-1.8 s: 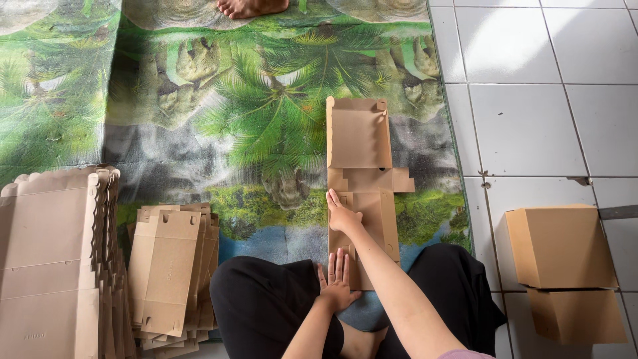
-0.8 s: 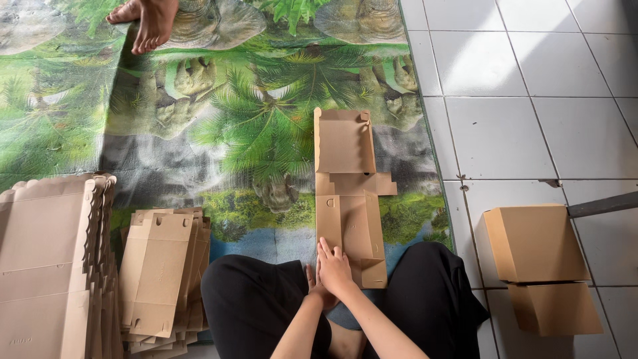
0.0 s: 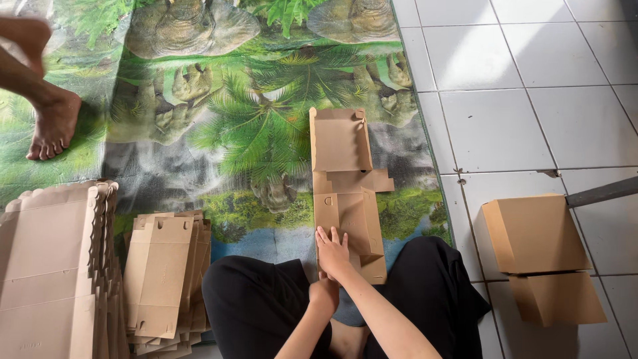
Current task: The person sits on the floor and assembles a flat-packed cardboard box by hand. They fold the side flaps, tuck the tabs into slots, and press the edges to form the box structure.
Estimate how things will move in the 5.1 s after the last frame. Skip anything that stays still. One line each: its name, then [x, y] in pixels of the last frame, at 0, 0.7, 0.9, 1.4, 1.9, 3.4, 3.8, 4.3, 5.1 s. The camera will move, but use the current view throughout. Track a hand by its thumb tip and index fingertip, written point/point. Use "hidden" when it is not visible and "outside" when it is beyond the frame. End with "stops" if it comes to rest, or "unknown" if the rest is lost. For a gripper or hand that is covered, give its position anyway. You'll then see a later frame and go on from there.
left hand: [330, 296]/[331, 274] [346, 298]/[331, 289] [344, 297]/[329, 279] [350, 298]/[339, 301] [350, 297]/[335, 297] [323, 275]/[325, 272] [337, 268]/[328, 244] [344, 273]/[328, 246] [347, 274]/[330, 248]
right hand: [327, 257]/[317, 232] [323, 221]/[314, 200] [322, 209]/[312, 191] [323, 197]/[312, 177] [321, 221]/[315, 200] [383, 220]/[386, 211] [377, 219]/[381, 211] [375, 212]/[389, 190] [373, 214]/[365, 187]

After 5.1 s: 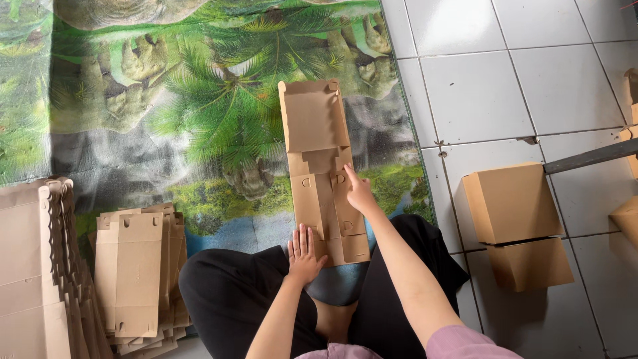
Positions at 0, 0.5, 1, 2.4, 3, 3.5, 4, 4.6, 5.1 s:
right hand: [353, 192]/[343, 165] [353, 195]/[343, 165] [352, 193]/[343, 165] [351, 192]/[343, 160] [351, 193]/[343, 163] [350, 193]/[343, 163] [351, 194]/[343, 159] [350, 188]/[346, 155] [350, 184]/[345, 150]

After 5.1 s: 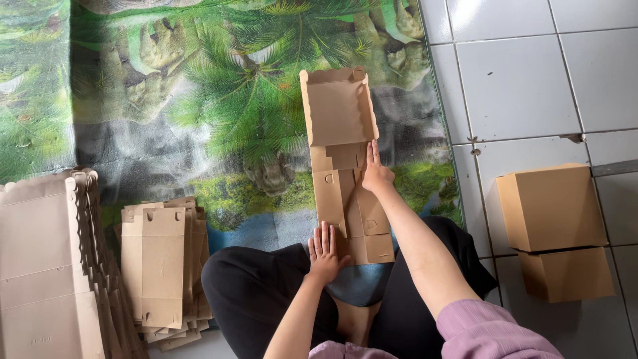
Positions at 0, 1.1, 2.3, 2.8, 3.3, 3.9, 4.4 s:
brown cardboard box blank with scalloped lid: [346, 169] [345, 173] [343, 180] stops
left hand: [350, 257]/[332, 228] [347, 258]/[332, 229] [308, 236]/[311, 233] [312, 235]/[313, 238] [312, 239]/[313, 241] [325, 249]/[323, 249] [329, 249]/[327, 250]
right hand: [374, 181]/[370, 145] [373, 237]/[371, 214] [324, 286]/[321, 259] [324, 260]/[334, 261] [322, 238]/[329, 245] [327, 257]/[331, 250] [331, 255]/[330, 251]

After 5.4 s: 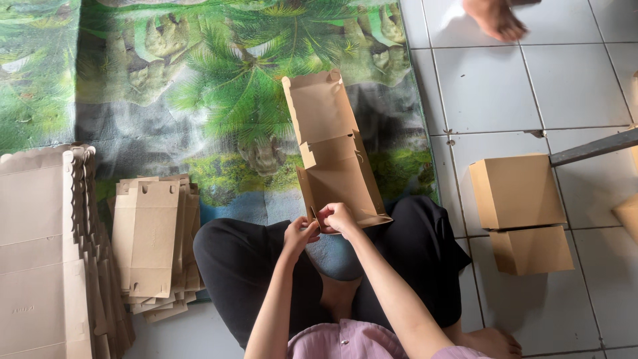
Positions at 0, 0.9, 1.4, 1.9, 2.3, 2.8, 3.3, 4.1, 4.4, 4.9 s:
brown cardboard box blank with scalloped lid: [332, 158] [331, 157] [331, 157] [330, 158] [313, 159] [316, 161] [316, 168] [324, 171] stops
left hand: [318, 222]/[315, 223] [320, 219]/[319, 220] [311, 216]/[318, 219] [301, 214]/[310, 213] [291, 220]/[289, 211] [342, 241]/[334, 231] [346, 235]/[341, 231] [344, 238]/[341, 239] stops
right hand: [321, 223]/[316, 213] [330, 221]/[321, 211] [318, 213]/[323, 209] [318, 224]/[322, 227] [318, 199]/[319, 194] [359, 207]/[360, 208] [347, 222]/[353, 212] [344, 231]/[353, 221] stops

